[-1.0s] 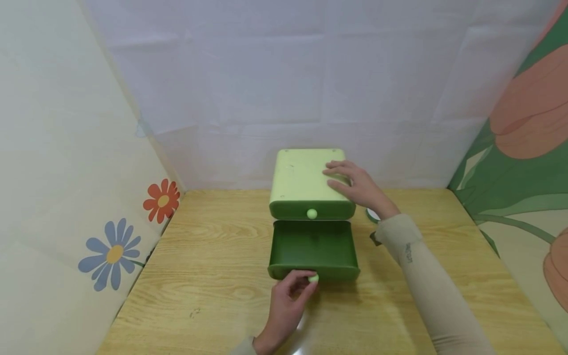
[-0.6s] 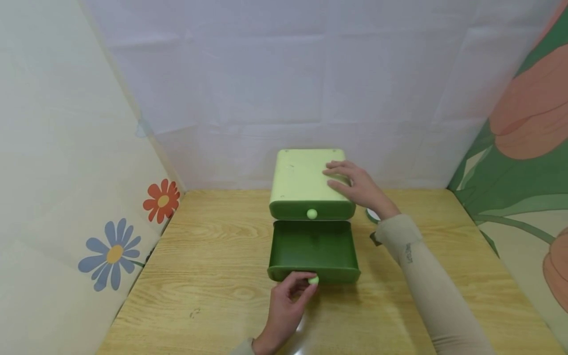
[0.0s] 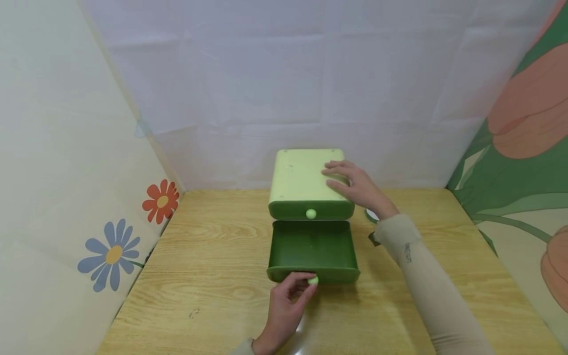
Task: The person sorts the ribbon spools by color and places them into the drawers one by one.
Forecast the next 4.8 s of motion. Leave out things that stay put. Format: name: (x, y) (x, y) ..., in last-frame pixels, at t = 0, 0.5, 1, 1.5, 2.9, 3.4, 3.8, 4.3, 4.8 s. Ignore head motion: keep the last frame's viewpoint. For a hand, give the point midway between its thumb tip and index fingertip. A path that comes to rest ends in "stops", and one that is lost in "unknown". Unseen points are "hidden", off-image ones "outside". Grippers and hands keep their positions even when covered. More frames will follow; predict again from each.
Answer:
red ribbon spool: hidden (390, 233) (390, 233) (394, 233) (394, 223) (389, 221) (381, 228) (366, 237) (354, 241)
right hand: (314, 177) (343, 170) (373, 204) (382, 226) (379, 221) (376, 218) (370, 228) (355, 237) (343, 241)

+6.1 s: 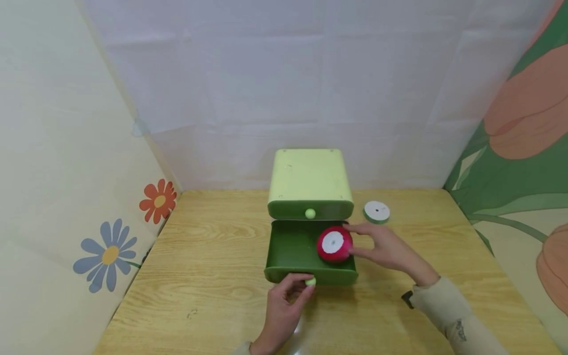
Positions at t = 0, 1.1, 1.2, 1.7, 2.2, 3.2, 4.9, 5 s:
red ribbon spool: (335, 245) (323, 241) stops
green middle drawer with knob: (311, 254) (311, 255) (311, 255) (311, 254) (311, 254) (312, 253) (311, 242) (311, 240)
left hand: (305, 283) (305, 283) (305, 283) (305, 282) (305, 282) (306, 279) (306, 254) (306, 252)
right hand: (336, 239) (343, 208) (343, 200) (329, 181) (320, 178) stops

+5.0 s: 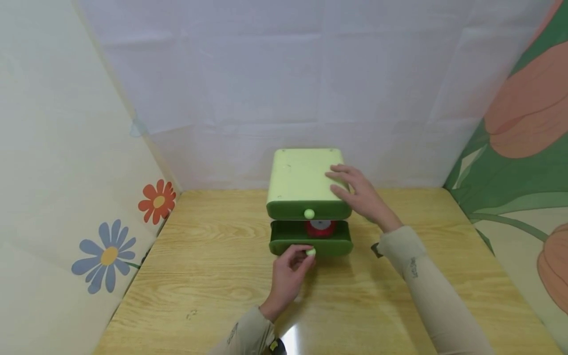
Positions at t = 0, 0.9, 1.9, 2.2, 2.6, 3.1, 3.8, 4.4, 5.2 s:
green middle drawer with knob: (311, 241) (310, 237) (310, 233) stops
left hand: (305, 252) (305, 243) (304, 235) (304, 234) (304, 233) (303, 232) (303, 232) (304, 232) (303, 240)

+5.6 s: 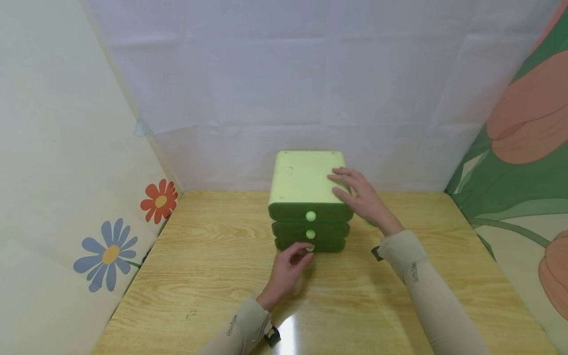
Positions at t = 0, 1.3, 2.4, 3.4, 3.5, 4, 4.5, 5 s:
green bottom drawer with knob: (311, 246) (311, 246) (310, 249) (310, 252) (310, 252) (310, 254) (311, 256) (311, 260)
left hand: (303, 253) (302, 248) (302, 253) (302, 259) (302, 260) (303, 265) (304, 270) (304, 277)

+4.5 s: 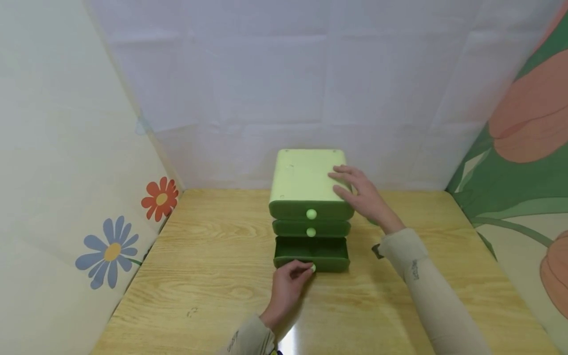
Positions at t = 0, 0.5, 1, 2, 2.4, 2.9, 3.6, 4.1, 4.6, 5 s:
green bottom drawer with knob: (311, 254) (312, 258) (311, 262) (312, 269) stops
left hand: (304, 268) (304, 275) (304, 283) (306, 297) stops

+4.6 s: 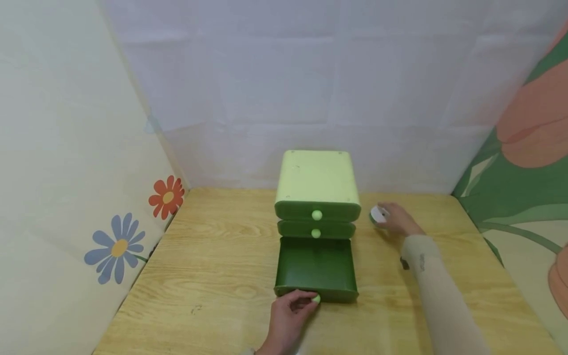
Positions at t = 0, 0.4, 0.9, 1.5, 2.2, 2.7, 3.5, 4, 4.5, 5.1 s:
green ribbon spool: (380, 216) (380, 218) (380, 217) (376, 214) (375, 224) (371, 235) (361, 252) (344, 259) (335, 262) (330, 269)
right hand: (368, 214) (368, 218) (367, 216) (363, 212) (363, 222) (358, 232) (348, 251) (330, 259) (319, 263) (323, 258)

